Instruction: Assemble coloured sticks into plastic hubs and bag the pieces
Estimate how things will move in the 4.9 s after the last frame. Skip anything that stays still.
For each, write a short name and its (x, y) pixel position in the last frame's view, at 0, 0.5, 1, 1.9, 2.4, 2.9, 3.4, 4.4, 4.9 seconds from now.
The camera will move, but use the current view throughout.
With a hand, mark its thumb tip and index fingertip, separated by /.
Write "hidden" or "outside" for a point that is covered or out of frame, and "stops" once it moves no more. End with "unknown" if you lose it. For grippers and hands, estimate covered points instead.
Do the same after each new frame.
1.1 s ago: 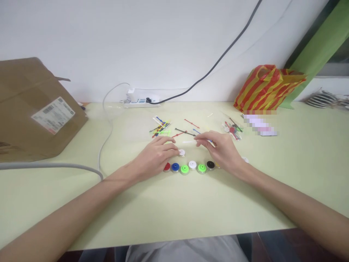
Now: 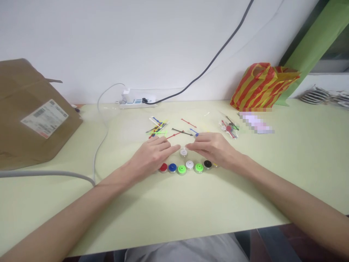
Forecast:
white plastic hub: (184, 152) (184, 152) (184, 152) (185, 153) (184, 153) (189, 137) (194, 138) (193, 141) (193, 141)
white stick: (184, 148) (184, 150) (185, 150) (185, 151) (184, 151) (188, 136) (194, 136) stops
red plastic hub: (165, 155) (165, 155) (165, 155) (165, 155) (165, 155) (165, 155) (165, 155) (164, 156) (173, 152)
left hand: (171, 150)/(180, 149) (172, 151)/(184, 151) (171, 149)/(183, 151) (171, 151)/(183, 152) (171, 153)/(181, 154) (165, 145)/(179, 142) (162, 146)/(171, 145) (155, 154)/(167, 161) (160, 157)/(176, 156)
right hand: (192, 148)/(187, 150) (194, 149)/(189, 153) (193, 147)/(187, 152) (193, 149)/(188, 154) (192, 150)/(190, 155) (196, 138)/(191, 142) (199, 137)/(197, 141) (201, 138)/(199, 142) (178, 132)/(176, 133)

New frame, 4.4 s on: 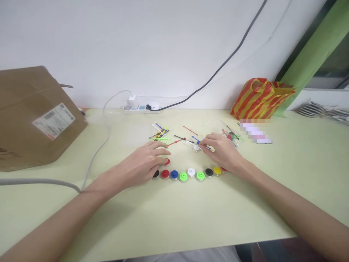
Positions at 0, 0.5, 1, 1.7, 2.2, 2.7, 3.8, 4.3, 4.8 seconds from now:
red plastic hub: (167, 162) (175, 159) stops
red stick: (175, 143) (174, 141) (172, 139) (173, 127) (179, 146) (175, 154) (175, 157) stops
left hand: (158, 160)/(170, 167) (163, 163)/(178, 163) (165, 163)/(178, 164) (165, 164)/(180, 161) (161, 154)/(169, 156) (167, 154)/(174, 157) (166, 158)/(174, 163) (161, 161)/(171, 167) (159, 159)/(173, 162)
right hand: (203, 145)/(201, 150) (180, 138)/(178, 140) (177, 136)/(176, 138) (174, 129)/(176, 129) (182, 149)/(183, 151) (176, 156)/(176, 157) (181, 157)/(179, 161) (182, 158)/(182, 165) (182, 158)/(181, 162)

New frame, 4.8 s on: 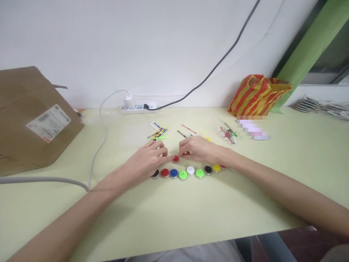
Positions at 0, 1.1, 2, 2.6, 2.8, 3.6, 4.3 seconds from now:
red plastic hub: (176, 159) (186, 149) (189, 151) stops
red stick: (176, 156) (183, 149) (189, 150) stops
black plastic hub: hidden hidden (155, 163) (167, 161) stops
left hand: (158, 158)/(172, 161) (159, 153)/(173, 152) (157, 162)/(155, 164) (168, 158)/(165, 163) (168, 157)/(164, 162) (153, 146)/(157, 148) (150, 147)/(156, 149)
right hand: (181, 157)/(181, 161) (192, 146)/(190, 150) (196, 132)/(199, 137) (190, 129)/(188, 131) (178, 131)/(176, 132) (166, 135)/(158, 135) (163, 134)/(162, 135)

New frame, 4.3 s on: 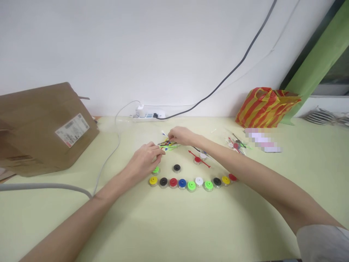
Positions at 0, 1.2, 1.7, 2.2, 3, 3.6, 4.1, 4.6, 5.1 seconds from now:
black stick: (166, 142) (164, 142) (169, 130) (176, 155) (178, 165) (177, 166) (177, 166) stops
left hand: (160, 154)/(165, 156) (157, 153)/(163, 154) (160, 147)/(160, 139) (171, 155)/(165, 163) (175, 164)/(166, 170) (175, 164)/(166, 171) (176, 163)/(167, 172) (176, 163)/(167, 172) (175, 160)/(171, 167)
right hand: (172, 141)/(171, 143) (166, 142)/(166, 142) (169, 131)/(170, 134) (178, 156)/(182, 159) (181, 166)/(188, 170) (181, 167)/(187, 171) (180, 167)/(187, 170) (179, 168)/(185, 170) (180, 168)/(182, 169)

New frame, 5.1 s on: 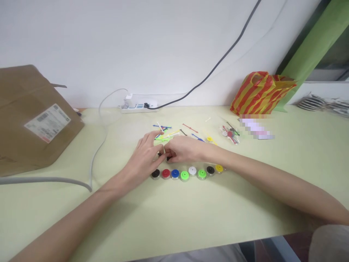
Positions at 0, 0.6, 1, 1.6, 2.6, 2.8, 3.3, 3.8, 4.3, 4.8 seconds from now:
black plastic hub: (170, 159) (183, 159) (186, 158) stops
black stick: (169, 155) (185, 157) stops
green plastic hub: hidden (148, 162) (155, 156) (157, 151) (171, 155) stops
green stick: hidden (160, 140) (160, 140) (160, 140) (160, 140) (160, 140) (160, 141) (161, 142) (170, 149) (174, 154)
left hand: (166, 152)/(163, 159) (149, 160)/(146, 161) (157, 157)/(155, 159) (160, 154)/(157, 156) (163, 158)/(174, 159) (161, 158)/(173, 161) (162, 161)/(172, 166) unknown
right hand: (172, 159)/(175, 161) (185, 157)/(189, 157) (185, 127)/(192, 130) (198, 99)/(199, 107) (189, 132)/(185, 132) (175, 136)/(171, 136) (155, 139)/(156, 140) (164, 143)/(166, 144) (172, 148)/(172, 149) (172, 153)/(173, 154)

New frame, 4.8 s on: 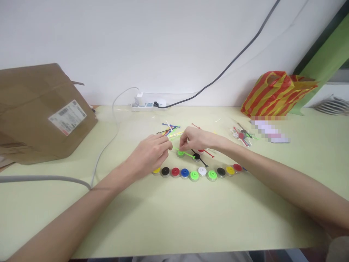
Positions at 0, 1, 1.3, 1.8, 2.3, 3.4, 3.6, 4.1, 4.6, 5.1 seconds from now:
clear plastic bag: (143, 128) (143, 128) (143, 128) (143, 128) (143, 128) (143, 128) (143, 128) (142, 131) (168, 114) (171, 119)
left hand: (166, 148)/(170, 153) (167, 149)/(178, 149) (169, 149)/(177, 150) (170, 150)/(177, 151) (171, 151)/(180, 150) (160, 143)/(167, 145) (145, 134)/(151, 131) (136, 131)/(138, 127) (152, 133)/(174, 127) (149, 136)/(164, 111)
right hand: (182, 151)/(182, 152) (180, 151)/(180, 152) (183, 149)/(180, 151) (186, 149)/(184, 151) (182, 150)/(176, 147) (183, 150)/(179, 151) (187, 148)/(180, 150) (178, 149)/(180, 145) (192, 109)/(188, 100) (189, 103)/(191, 108)

